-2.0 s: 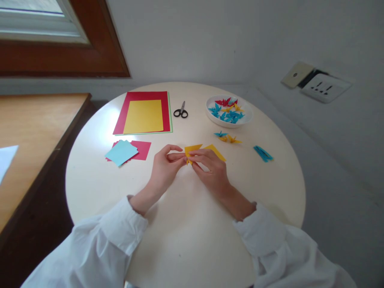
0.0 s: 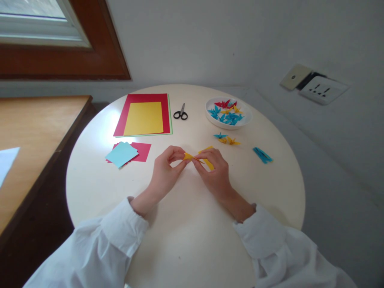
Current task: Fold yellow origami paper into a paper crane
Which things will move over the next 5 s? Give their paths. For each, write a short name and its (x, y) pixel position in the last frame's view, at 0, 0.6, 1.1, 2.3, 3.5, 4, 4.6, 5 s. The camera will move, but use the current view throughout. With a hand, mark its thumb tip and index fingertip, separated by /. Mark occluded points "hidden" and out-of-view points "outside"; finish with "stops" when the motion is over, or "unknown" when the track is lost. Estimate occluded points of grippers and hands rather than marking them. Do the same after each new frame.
yellow origami crane: (188, 157) (192, 153) (193, 153) (195, 152) (192, 157) (194, 156) (201, 160) (201, 161)
left hand: (191, 159)/(185, 156) (190, 158)/(181, 152) (189, 159)/(183, 153) (184, 157)/(182, 154) (188, 163)/(196, 160) (187, 157)/(189, 160) (194, 160)/(196, 166) (194, 157)/(195, 171)
right hand: (194, 158)/(194, 161) (198, 155)/(199, 158) (198, 153)/(200, 156) (199, 152)/(200, 156) (194, 156)/(197, 160) (193, 158)/(197, 146) (193, 163)/(197, 156) (193, 164)/(198, 162)

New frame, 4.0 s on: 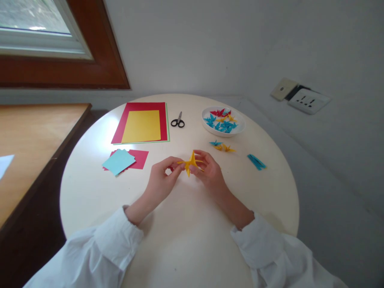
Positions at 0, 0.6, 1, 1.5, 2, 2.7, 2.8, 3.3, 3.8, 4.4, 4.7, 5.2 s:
yellow origami crane: (190, 163) (197, 167) (197, 169) (199, 168) (196, 169) stops
left hand: (183, 165)/(185, 167) (190, 168)/(192, 174) (190, 165)/(191, 178) (189, 168)/(189, 170) (189, 167)/(188, 171) (189, 173)/(187, 176) (189, 174)/(187, 176) (188, 173)/(188, 171) (187, 173)/(187, 170) (186, 172)/(187, 170) (186, 170)/(187, 170) (191, 172)/(189, 170)
right hand: (189, 165)/(193, 153) (189, 170)/(194, 163) (189, 172)/(194, 170) (191, 170)/(197, 168) (193, 164)/(196, 168) (192, 168)/(195, 171) stops

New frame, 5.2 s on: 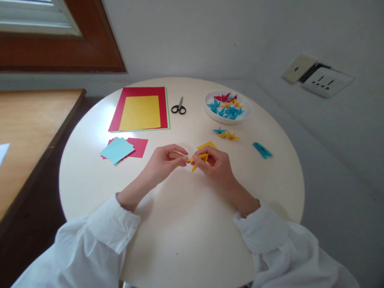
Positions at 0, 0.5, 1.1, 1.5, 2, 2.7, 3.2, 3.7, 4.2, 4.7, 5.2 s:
yellow origami crane: (197, 159) (197, 159) (196, 160) (195, 160) (194, 160) (193, 160) (193, 161) (194, 161) (191, 157) stops

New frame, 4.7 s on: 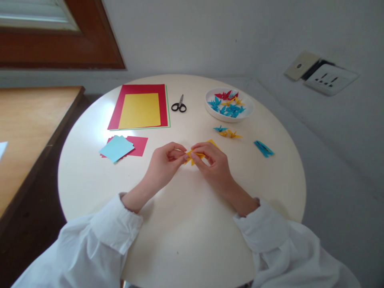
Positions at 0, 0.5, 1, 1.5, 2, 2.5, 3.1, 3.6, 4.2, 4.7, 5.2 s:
yellow origami crane: (192, 156) (191, 154) (191, 154) (191, 154) (189, 151) (189, 148) (190, 153) (187, 152) (183, 154) stops
left hand: (192, 155)/(185, 154) (190, 156)/(185, 152) (189, 156)/(186, 154) (189, 156)/(188, 155) (190, 152)/(183, 153) (187, 151)/(184, 149) (184, 150)/(186, 152) (189, 155)/(188, 154) stops
right hand: (192, 154)/(191, 156) (193, 153)/(191, 156) (193, 153)/(191, 156) (193, 153)/(192, 156) (194, 153)/(191, 154) (197, 150)/(192, 150) (196, 151)/(194, 151) (195, 155)/(194, 154) (191, 158)/(193, 159) (193, 159)/(196, 161) (193, 158)/(196, 162)

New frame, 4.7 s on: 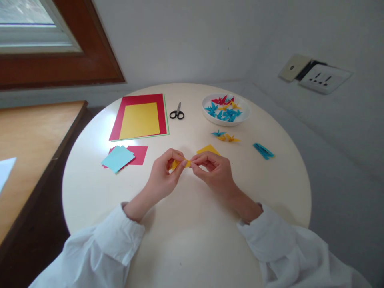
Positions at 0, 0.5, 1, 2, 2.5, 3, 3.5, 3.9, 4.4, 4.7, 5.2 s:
yellow origami crane: (182, 164) (182, 164) (182, 164) (181, 164) (180, 162) (180, 162) (180, 161) (181, 162) (188, 157) stops
left hand: (187, 162)/(181, 165) (188, 161)/(181, 165) (187, 161)/(180, 165) (188, 160)/(180, 163) (185, 158)/(179, 156) (185, 159)/(180, 154) (184, 159)/(179, 153) (186, 160)/(181, 157) (183, 158)/(182, 153) (181, 159)/(182, 162) (186, 162)/(183, 159)
right hand: (191, 166)/(195, 168) (192, 165)/(195, 168) (191, 165)/(194, 168) (189, 163)/(196, 165) (193, 158)/(195, 154) (191, 161)/(194, 154) (192, 159)/(194, 153) (191, 161)/(192, 155) (194, 158)/(195, 154) (194, 158)/(194, 155) (193, 160)/(193, 158)

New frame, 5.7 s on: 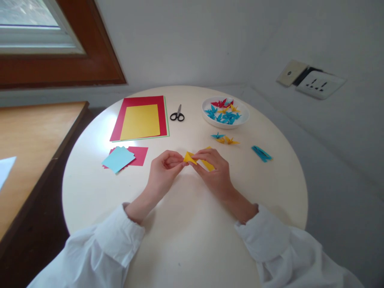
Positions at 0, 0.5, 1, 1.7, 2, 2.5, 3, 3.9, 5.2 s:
yellow origami crane: (190, 158) (188, 159) (188, 158) (189, 158) (189, 158) (189, 159) (192, 157) (195, 164) (196, 162)
left hand: (189, 162)/(182, 161) (187, 162)/(181, 158) (187, 161)/(182, 159) (181, 163)/(184, 160) (184, 162)/(184, 160) (183, 162)/(184, 161) (187, 166)/(190, 159) (187, 163)/(187, 167) (189, 163)/(189, 166)
right hand: (192, 161)/(190, 160) (193, 161)/(185, 163) (193, 162)/(184, 161) (195, 160)/(193, 159) (194, 162)/(193, 158) (192, 163)/(192, 159) (195, 155)/(199, 152) (187, 166)/(193, 163) (192, 161)/(193, 162)

